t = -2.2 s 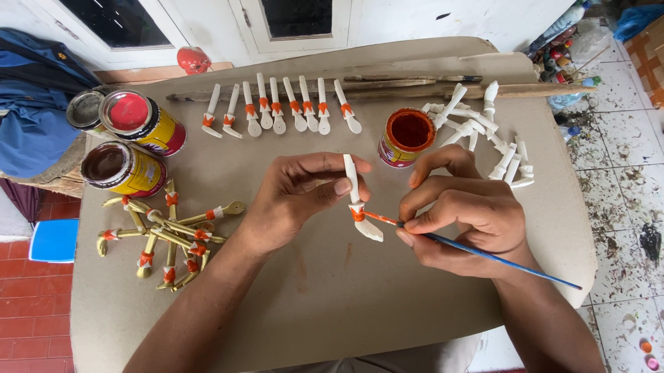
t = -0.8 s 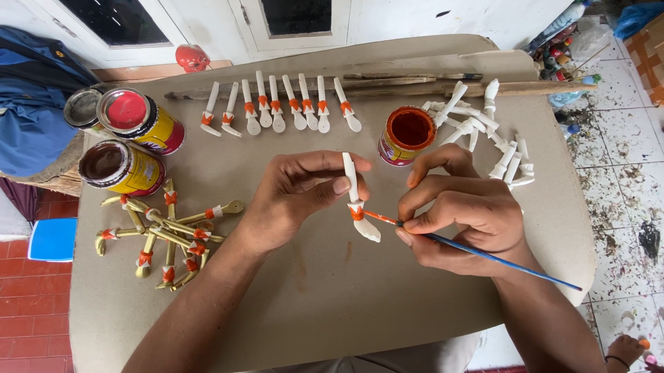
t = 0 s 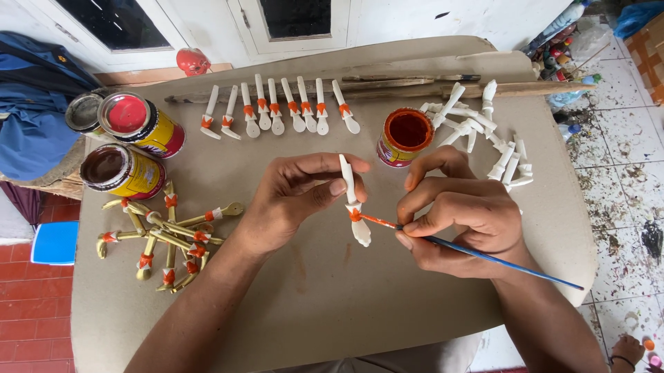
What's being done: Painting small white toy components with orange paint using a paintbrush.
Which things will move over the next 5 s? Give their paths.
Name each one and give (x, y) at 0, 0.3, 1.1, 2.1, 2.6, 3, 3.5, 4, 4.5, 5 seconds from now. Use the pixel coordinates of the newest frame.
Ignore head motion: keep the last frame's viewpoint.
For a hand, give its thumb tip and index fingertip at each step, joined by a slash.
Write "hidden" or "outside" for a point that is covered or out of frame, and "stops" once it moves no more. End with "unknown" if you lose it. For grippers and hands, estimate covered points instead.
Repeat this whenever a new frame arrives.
small white toy limb with orange band: (353, 204) (353, 204) (353, 204) (353, 205) (354, 197) (345, 196) (345, 203) (347, 204) (342, 188) (343, 192)
blue-handled paintbrush: (473, 252) (473, 250) (469, 252) (467, 254) (485, 242) (501, 229) (472, 239) (482, 230) (495, 122) (435, 117)
left hand: (346, 184)/(366, 169) (346, 185)/(366, 170) (348, 186)/(365, 171) (348, 187)/(366, 171) (345, 182)/(359, 169) (351, 187)/(344, 169) (356, 187)/(335, 186) (354, 186)/(344, 184) (350, 168)/(330, 178) (354, 176)/(343, 171)
right hand: (394, 232)/(420, 235) (393, 228)/(423, 231) (389, 234)/(418, 236) (389, 231)/(415, 234) (408, 217)/(435, 223) (430, 209)/(456, 206) (401, 228)/(424, 225) (410, 217)/(436, 211) (436, 127)/(441, 131) (396, 127)/(416, 133)

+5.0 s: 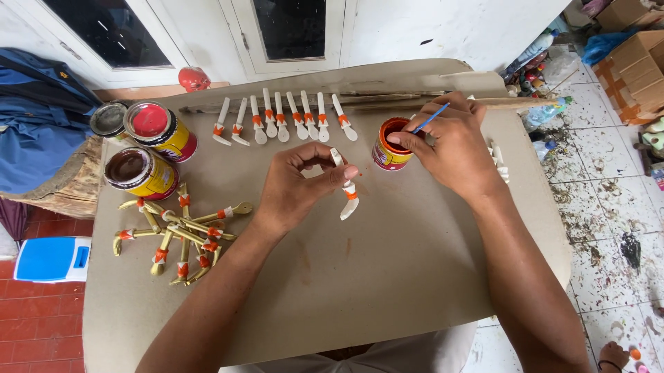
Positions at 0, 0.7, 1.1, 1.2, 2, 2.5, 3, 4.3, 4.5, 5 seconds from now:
small white toy limb with orange band: (348, 186) (346, 185) (346, 183) (346, 182) (354, 198) stops
blue-handled paintbrush: (425, 123) (478, 115) (483, 128) (485, 139) (458, 198) (457, 199) (455, 201) stops
left hand: (358, 172)/(347, 169) (355, 172)/(346, 167) (352, 164)/(332, 180) (349, 163)/(340, 175) (363, 179)/(356, 180) stops
right hand: (392, 132)/(409, 138) (437, 118)/(436, 124) (447, 138)/(444, 127) (439, 154)/(440, 143) (396, 207)/(418, 200) (394, 207)/(416, 200) stops

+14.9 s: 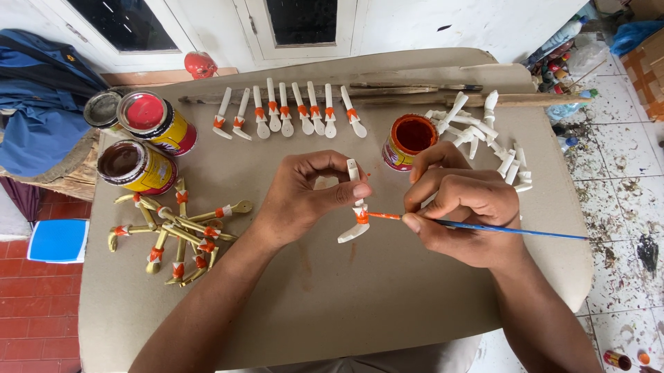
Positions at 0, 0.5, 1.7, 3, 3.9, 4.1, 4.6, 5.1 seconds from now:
left hand: (372, 188)/(362, 188) (371, 188)/(362, 188) (369, 188)/(366, 185) (364, 187)/(376, 170) stops

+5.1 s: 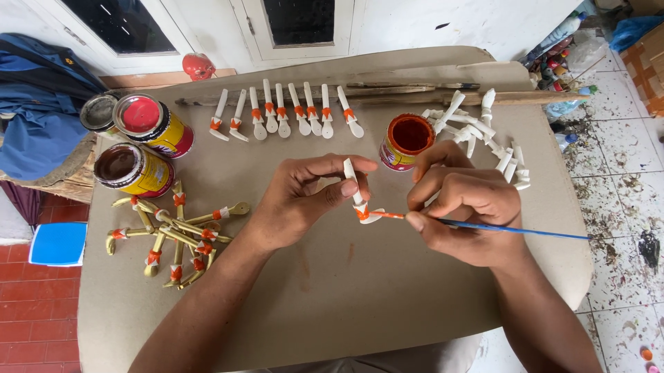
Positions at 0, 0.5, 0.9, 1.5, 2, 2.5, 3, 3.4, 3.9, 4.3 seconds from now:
small white toy limb with orange band: (358, 200) (355, 198) (354, 204) (351, 205) (350, 205) (349, 204) (329, 159) (272, 110) (256, 102) (338, 100)
blue-handled paintbrush: (478, 225) (475, 225) (468, 229) (463, 229) (466, 229) (462, 230) (491, 182) (481, 172) stops
left hand: (357, 185)/(374, 171) (359, 184)/(364, 178) (366, 188)/(350, 187) (367, 188)/(342, 189) (366, 189)/(340, 191) (366, 189)/(337, 190) (337, 143)/(324, 144) (280, 109)/(269, 92) (257, 100)/(254, 81) (333, 95)/(336, 74)
right hand: (406, 217)/(441, 221) (404, 213)/(440, 218) (394, 221)/(427, 226) (392, 222)/(424, 225) (393, 217)/(429, 224) (390, 221)/(424, 225) (429, 157)/(459, 170) (420, 144)/(438, 156) (423, 148)/(440, 158) (425, 143)/(443, 154)

